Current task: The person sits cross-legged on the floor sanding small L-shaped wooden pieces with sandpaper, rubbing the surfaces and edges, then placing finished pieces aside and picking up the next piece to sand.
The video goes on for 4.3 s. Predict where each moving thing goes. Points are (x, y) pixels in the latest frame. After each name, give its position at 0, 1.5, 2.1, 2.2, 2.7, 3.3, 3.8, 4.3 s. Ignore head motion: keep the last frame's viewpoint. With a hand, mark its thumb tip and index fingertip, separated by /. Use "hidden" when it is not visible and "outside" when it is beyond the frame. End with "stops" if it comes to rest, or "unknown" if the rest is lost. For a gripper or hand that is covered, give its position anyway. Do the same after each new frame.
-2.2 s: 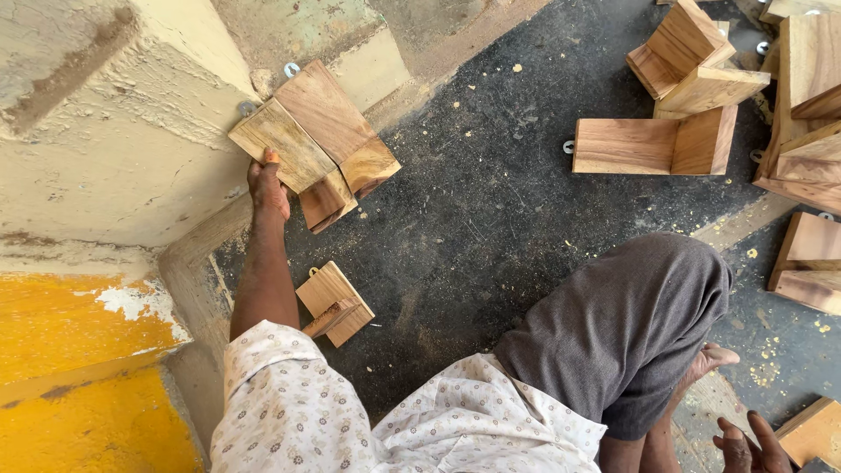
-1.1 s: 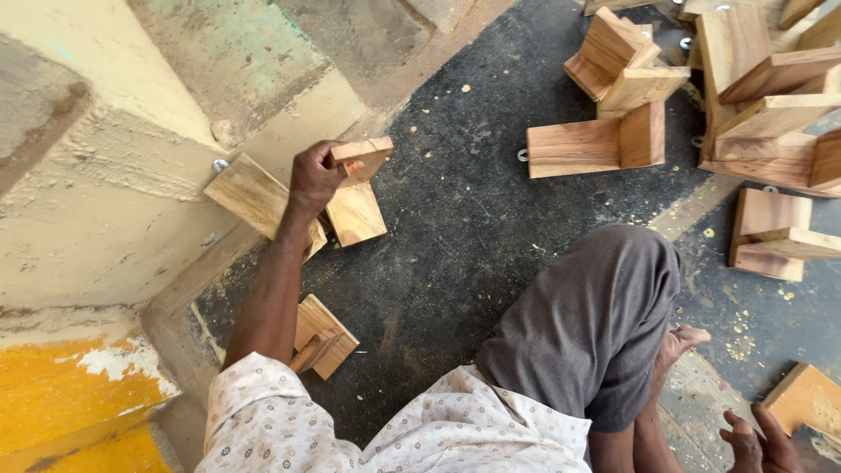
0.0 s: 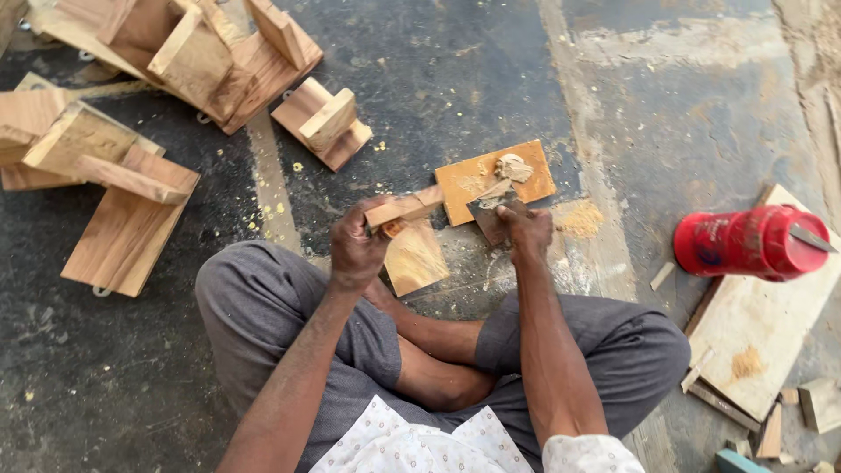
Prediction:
L-shaped wooden piece with reddish back and pale foot: (410, 236) (420, 229) (424, 236) stops
dark flat sanding or scraping sheet: (494, 217) (492, 223) (438, 225) (462, 208) (455, 218) (456, 211) (463, 212) (464, 210)
left hand: (405, 223)/(389, 200) (418, 212)/(410, 185) (426, 230)/(415, 198) (424, 230)/(416, 198) (427, 230)/(418, 198) (426, 231)/(418, 200) stops
right hand: (499, 204)/(524, 206) (487, 241)/(479, 212) (437, 232)/(418, 218) (468, 220)/(453, 197) (462, 234)/(444, 213) (462, 235)/(447, 207) (463, 243)/(450, 216) (474, 220)/(458, 196)

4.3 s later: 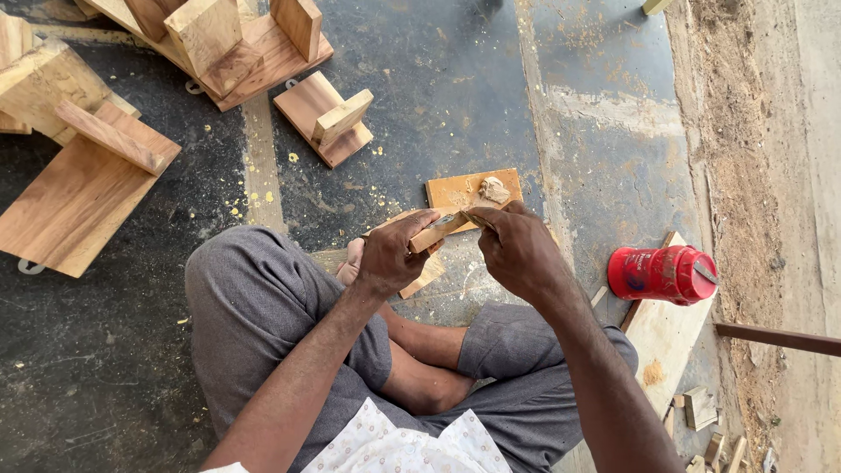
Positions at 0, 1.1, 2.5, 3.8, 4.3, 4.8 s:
L-shaped wooden piece with reddish back and pale foot: (427, 246) (428, 246) (421, 240) (410, 204) (399, 210) (406, 220)
dark flat sanding or scraping sheet: (481, 221) (486, 241) (536, 204) (411, 222) (425, 212) (447, 260)
left hand: (438, 243)/(434, 213) (432, 237)/(428, 208) (423, 231)/(415, 200) (380, 216)/(373, 194) (380, 226)/(367, 198) (386, 230)/(368, 192)
right hand: (491, 230)/(475, 208) (504, 258)/(472, 246) (550, 198)/(532, 188) (407, 233)/(406, 204) (417, 215)/(419, 191) (459, 245)/(456, 243)

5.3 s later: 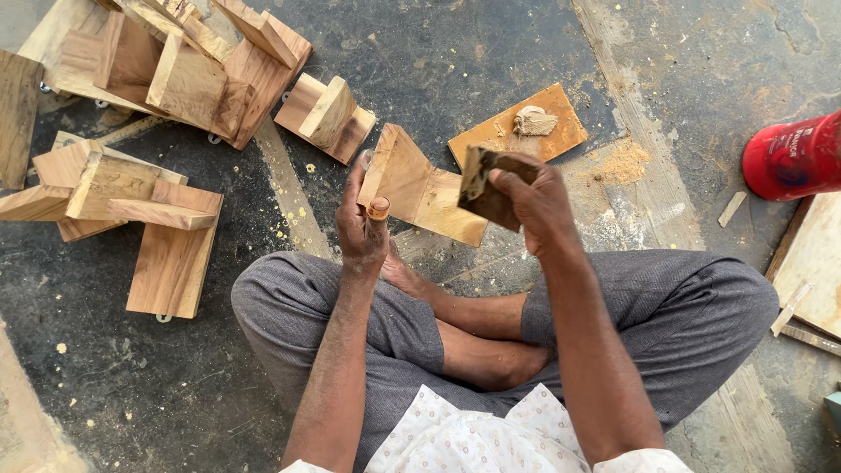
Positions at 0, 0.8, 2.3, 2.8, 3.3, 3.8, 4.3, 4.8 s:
L-shaped wooden piece with reddish back and pale foot: (417, 188) (452, 235) (465, 253) (466, 254) (463, 227) (509, 162) (454, 172) (462, 177)
dark flat sanding or scraping sheet: (494, 187) (536, 146) (539, 160) (538, 173) (551, 209) (648, 165) (612, 177) hidden
left hand: (384, 207)/(363, 165) (478, 166)/(473, 172) (498, 186)/(477, 191) (495, 184)/(475, 191) (472, 161)/(454, 159) (538, 68)/(520, 64) (417, 111)/(413, 114) (455, 162)/(434, 146)
right hand: (496, 178)/(495, 162) (554, 181)/(523, 178) (554, 199)/(518, 196) (558, 206)/(519, 200) (576, 243)/(533, 224) (644, 175)/(648, 153) (620, 173)/(621, 153) (498, 209)/(455, 208)

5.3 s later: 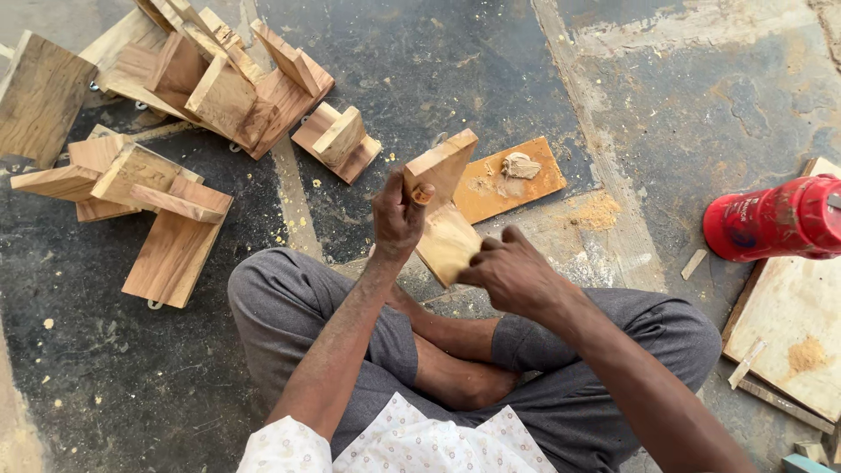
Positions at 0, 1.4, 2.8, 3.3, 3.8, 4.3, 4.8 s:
L-shaped wooden piece with reddish back and pale foot: (443, 204) (416, 210) (418, 197) (109, 165) outside outside outside
left hand: (425, 184)/(416, 174) (427, 197)/(419, 166) (408, 171)/(399, 155) (67, 166)/(45, 146) outside outside (150, 415)/(127, 409)
right hand: (495, 271)/(459, 282) (450, 241)/(428, 248) (552, 236)/(548, 218) (442, 226)/(430, 214) (345, 237)/(322, 239) (349, 232)/(334, 238) (332, 244)/(306, 252)

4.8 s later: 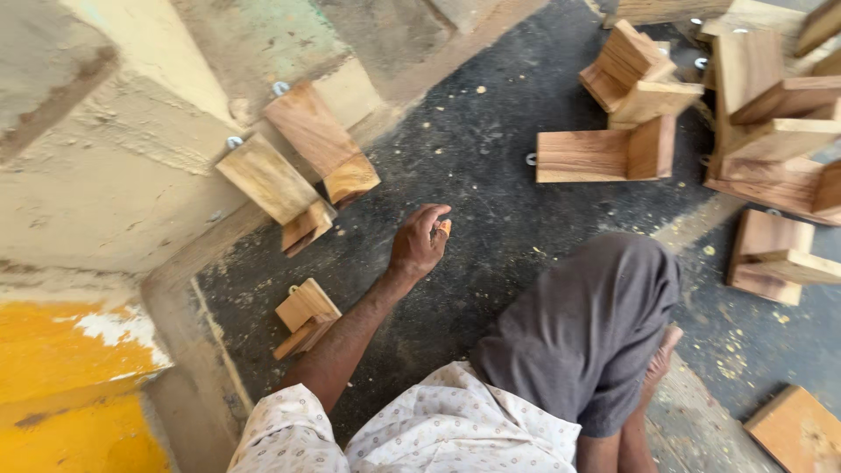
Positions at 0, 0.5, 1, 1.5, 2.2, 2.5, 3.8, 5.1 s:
reddish-brown L-shaped wooden piece: (607, 154) (606, 165) (705, 180) outside (778, 470) (781, 443) (757, 453) (778, 440)
left hand: (442, 226)/(441, 207) (557, 148)/(523, 125) (640, 165)/(625, 144) (748, 398)/(767, 372) (820, 448)/(818, 421) outside/(832, 402) outside (808, 434)/(795, 412)
right hand: (678, 336)/(637, 304) (664, 341)/(632, 331) (684, 353)/(629, 320) outside outside outside/(764, 454) (790, 468)/(772, 460) outside

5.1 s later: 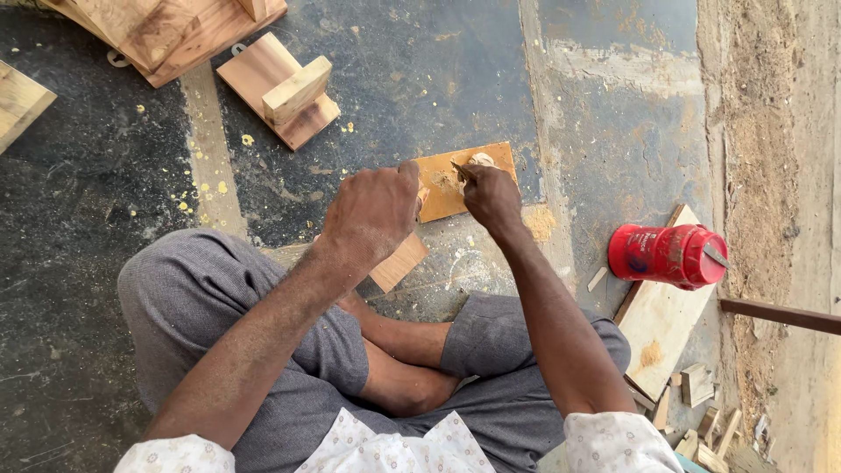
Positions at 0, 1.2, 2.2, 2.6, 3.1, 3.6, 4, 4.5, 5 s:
dark flat sanding or scraping sheet: (464, 172) (491, 190) (468, 185) (477, 196) (514, 180) (481, 173) (487, 179) (478, 170) (477, 216)
flat orange rectangular board: (460, 181) (460, 181) (460, 181) (464, 198) (463, 200) (454, 198) (455, 198) (452, 199) (458, 209)
lump of beige putty: (481, 162) (479, 177) (475, 176) (477, 186) (481, 191) (469, 190) (468, 191) (464, 192) (470, 203)
right hand: (474, 183)/(463, 172) (504, 193)/(490, 188) (480, 192)/(463, 186) (505, 197)/(487, 178) (520, 184)/(508, 176) (496, 178)/(476, 168) (498, 195)/(483, 183) (501, 176)/(484, 167) (491, 211)/(472, 214)

